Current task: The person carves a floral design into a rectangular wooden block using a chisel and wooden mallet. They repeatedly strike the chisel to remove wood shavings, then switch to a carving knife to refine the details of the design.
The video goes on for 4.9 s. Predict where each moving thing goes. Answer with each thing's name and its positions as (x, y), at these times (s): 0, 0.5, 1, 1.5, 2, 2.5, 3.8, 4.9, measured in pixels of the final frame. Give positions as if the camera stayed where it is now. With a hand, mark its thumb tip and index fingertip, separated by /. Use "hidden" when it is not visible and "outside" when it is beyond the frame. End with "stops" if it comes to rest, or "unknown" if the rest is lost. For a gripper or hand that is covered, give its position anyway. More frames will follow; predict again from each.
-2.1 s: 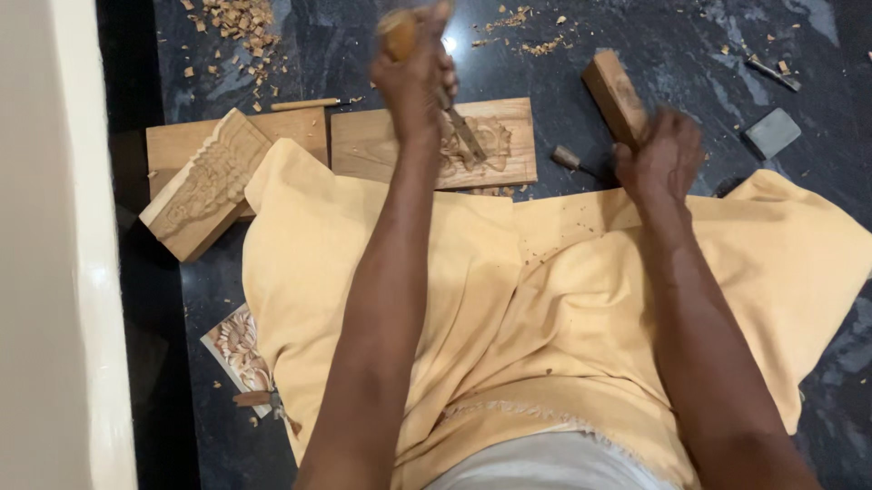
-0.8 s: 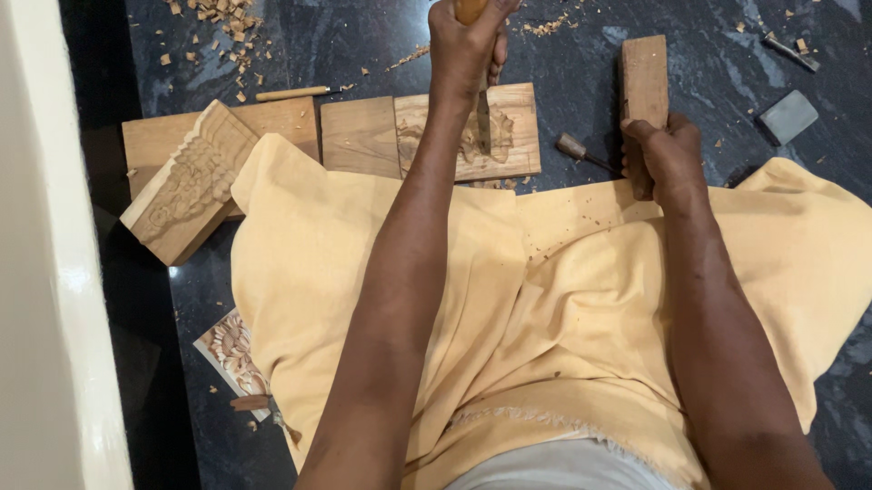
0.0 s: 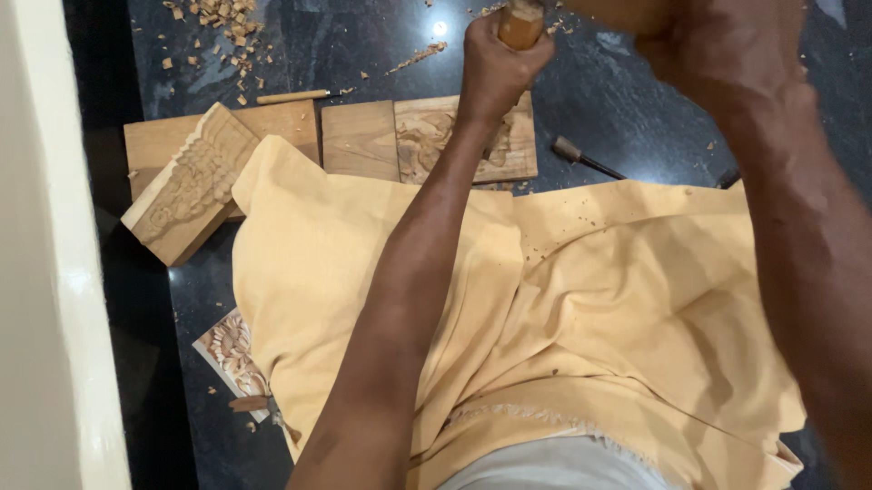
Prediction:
wide flat chisel with orange-brown handle: (512, 49) (466, 25) outside outside (403, 11) (457, 35) (525, 41) (525, 41)
wooden block mallet: (634, 14) (703, 85) (644, 78) (632, 96) stops
narrow carving chisel with dark handle: (587, 161) (587, 161) (587, 161) (587, 161) (590, 142) (609, 133) (446, 108) (501, 114)
left hand: (550, 38)/(536, 40) outside outside outside outside (472, 47)/(509, 3) (458, 108)/(448, 91) (519, 114)/(508, 90)
right hand: (648, 39)/outside (652, 146)/(705, 96) (638, 122)/(668, 80) (507, 185)/(496, 168) (609, 147)/(605, 128) (616, 142)/(617, 134) (627, 145)/(654, 115) (540, 134)/(536, 127)

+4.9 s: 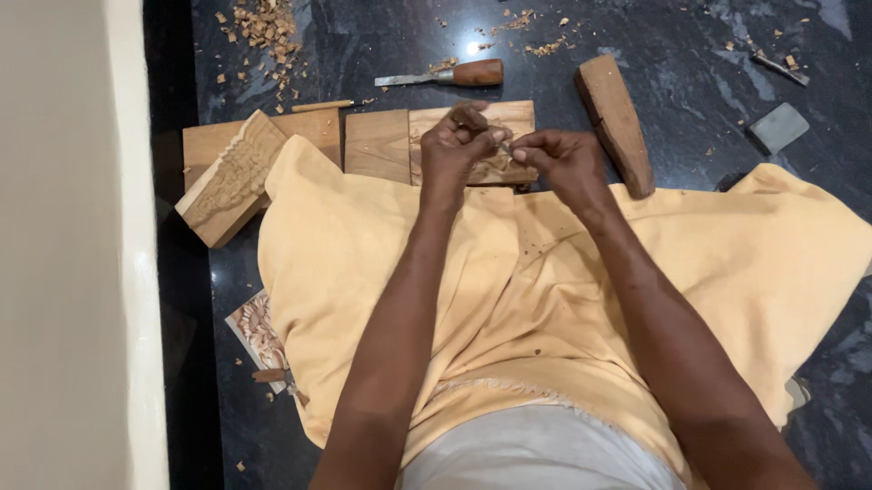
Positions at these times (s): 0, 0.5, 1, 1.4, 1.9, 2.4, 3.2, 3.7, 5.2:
wooden block mallet: (616, 124) (616, 124) (611, 122) (606, 129) (599, 109) (577, 93) (471, 71) (460, 70) (537, 108)
narrow carving chisel with dark handle: (488, 133) (483, 132) (442, 138) (439, 140) (437, 140) (441, 141) (438, 145) (443, 142) (434, 142)
left hand: (497, 134)/(487, 112) (499, 141)/(501, 136) (466, 148)/(463, 144) (462, 148)/(460, 145) (462, 149)/(459, 150) (463, 149)/(460, 150) (462, 150)/(457, 145) (463, 152)/(462, 145) (455, 146)/(453, 141)
right hand: (520, 151)/(516, 145) (517, 153)/(516, 145) (601, 164)/(635, 138) (599, 166)/(617, 150) (592, 160)/(606, 127) (576, 149)/(605, 92) (522, 86)/(485, 43) (517, 91)/(477, 45) (570, 141)/(556, 86)

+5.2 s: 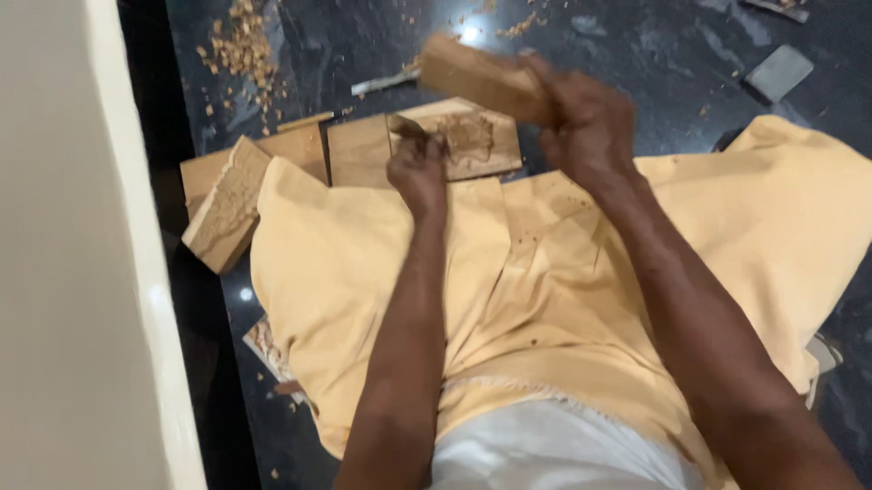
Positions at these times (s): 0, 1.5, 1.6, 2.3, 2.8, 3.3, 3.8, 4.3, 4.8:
wooden block mallet: (507, 88) (530, 40) (504, 39) (538, 53) (535, 47) (495, 69) (544, 42) (505, 50) (489, 46)
narrow carving chisel with dark handle: (420, 136) (452, 117) (453, 120) (436, 108) (456, 113) (463, 118) (451, 114) (442, 111) (450, 118)
left hand: (438, 138)/(435, 133) (453, 138)/(460, 132) (455, 138)/(460, 129) (456, 124)/(456, 117) (457, 133)/(466, 130) (465, 137)/(471, 134) (459, 134)/(463, 128) stops
right hand: (546, 117)/(519, 64) (551, 95)/(555, 12) (533, 84)/(513, 11) (578, 104)/(567, 29) (573, 98)/(571, 13) (547, 91)/(510, 47) (588, 98)/(581, 17) (560, 104)/(543, 23) (542, 91)/(510, 21)

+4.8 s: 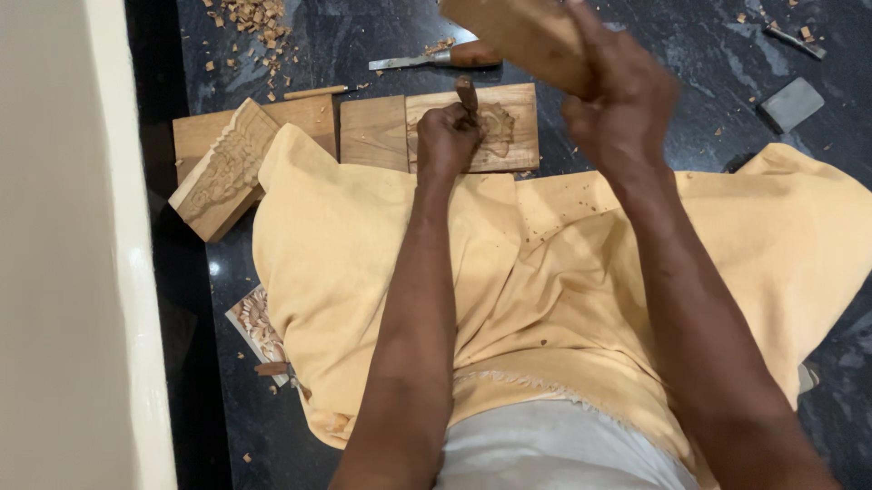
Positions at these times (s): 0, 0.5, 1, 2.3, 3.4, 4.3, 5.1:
wooden block mallet: (537, 38) (669, 91) (683, 109) (703, 107) (618, 133) (645, 128) (604, 126)
narrow carving chisel with dark handle: (470, 109) (409, 70) (473, 53) (535, 146) (533, 142) (546, 142) (532, 135)
left hand: (478, 125)/(475, 121) (443, 81)/(421, 35) (517, 45)/(508, 20) (563, 144)/(574, 134) (552, 137)/(563, 109) (578, 139)/(588, 100) (557, 136)/(555, 88)
right hand: (581, 92)/(567, 14) (648, 162)/(686, 95) (649, 168)/(664, 133) (645, 172)/(678, 141) (578, 194)/(629, 130) (605, 179)/(654, 120) (588, 185)/(641, 112)

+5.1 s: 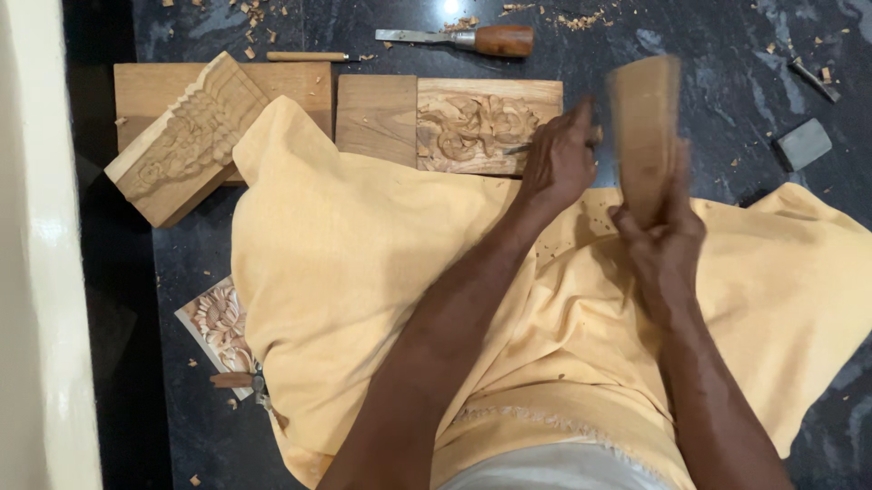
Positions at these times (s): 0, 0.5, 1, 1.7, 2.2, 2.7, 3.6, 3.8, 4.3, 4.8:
wooden block mallet: (647, 150) (660, 154) (657, 151) (681, 156) (629, 158) (636, 157) (681, 149) (685, 146) (629, 153) (627, 155)
left hand: (579, 147)/(585, 96) (575, 150)/(587, 105) (566, 154)/(582, 103) (578, 160)/(598, 113) (571, 159)/(588, 101) (565, 152)/(580, 94) (578, 143)/(591, 135) (582, 144)/(589, 136) (579, 144)/(586, 135) (572, 147)/(587, 123)
right hand: (619, 211)/(691, 141) (610, 216)/(676, 153) (605, 214)/(676, 155) (630, 214)/(702, 153) (601, 217)/(663, 152) (601, 211)/(658, 146) (633, 205)/(691, 140) (634, 207)/(702, 143) (604, 206)/(661, 139) (605, 208)/(648, 145)

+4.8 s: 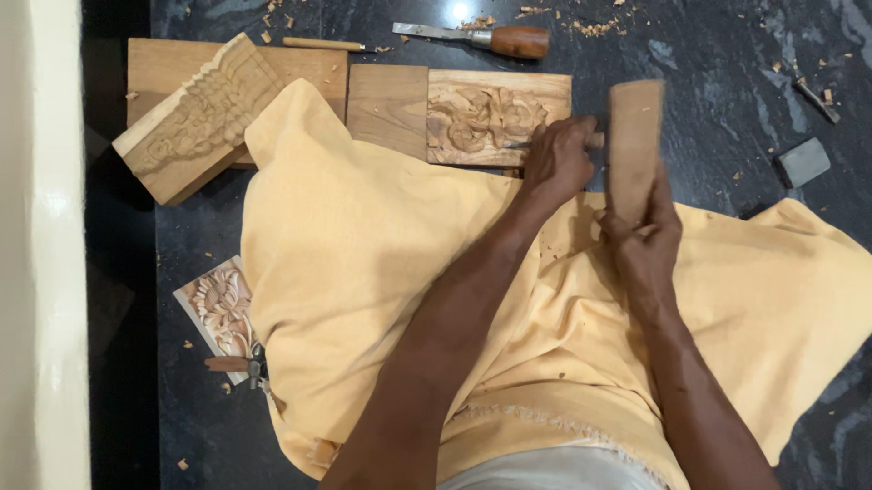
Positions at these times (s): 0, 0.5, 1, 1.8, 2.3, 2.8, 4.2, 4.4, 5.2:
wooden block mallet: (634, 163) (682, 156) (649, 153) (651, 141) (634, 143) (688, 141) (693, 169) (687, 168) (633, 174)
narrow carving chisel with dark handle: (555, 143) (567, 144) (559, 141) (565, 135) (559, 134) (572, 145) (564, 152) (560, 149) (556, 148)
left hand: (579, 153)/(595, 130) (596, 152)/(605, 143) (587, 149)/(594, 140) (587, 140)/(597, 132) (579, 139)/(594, 130) (600, 147)/(605, 143) (587, 160)/(597, 159) (588, 154)/(596, 155) (579, 156)/(593, 148)
right hand: (609, 214)/(654, 155) (632, 205)/(696, 148) (611, 208)/(675, 148) (614, 199)/(683, 138) (608, 198)/(665, 135) (638, 196)/(705, 137) (639, 223)/(713, 165) (636, 223)/(708, 167) (610, 218)/(658, 163)

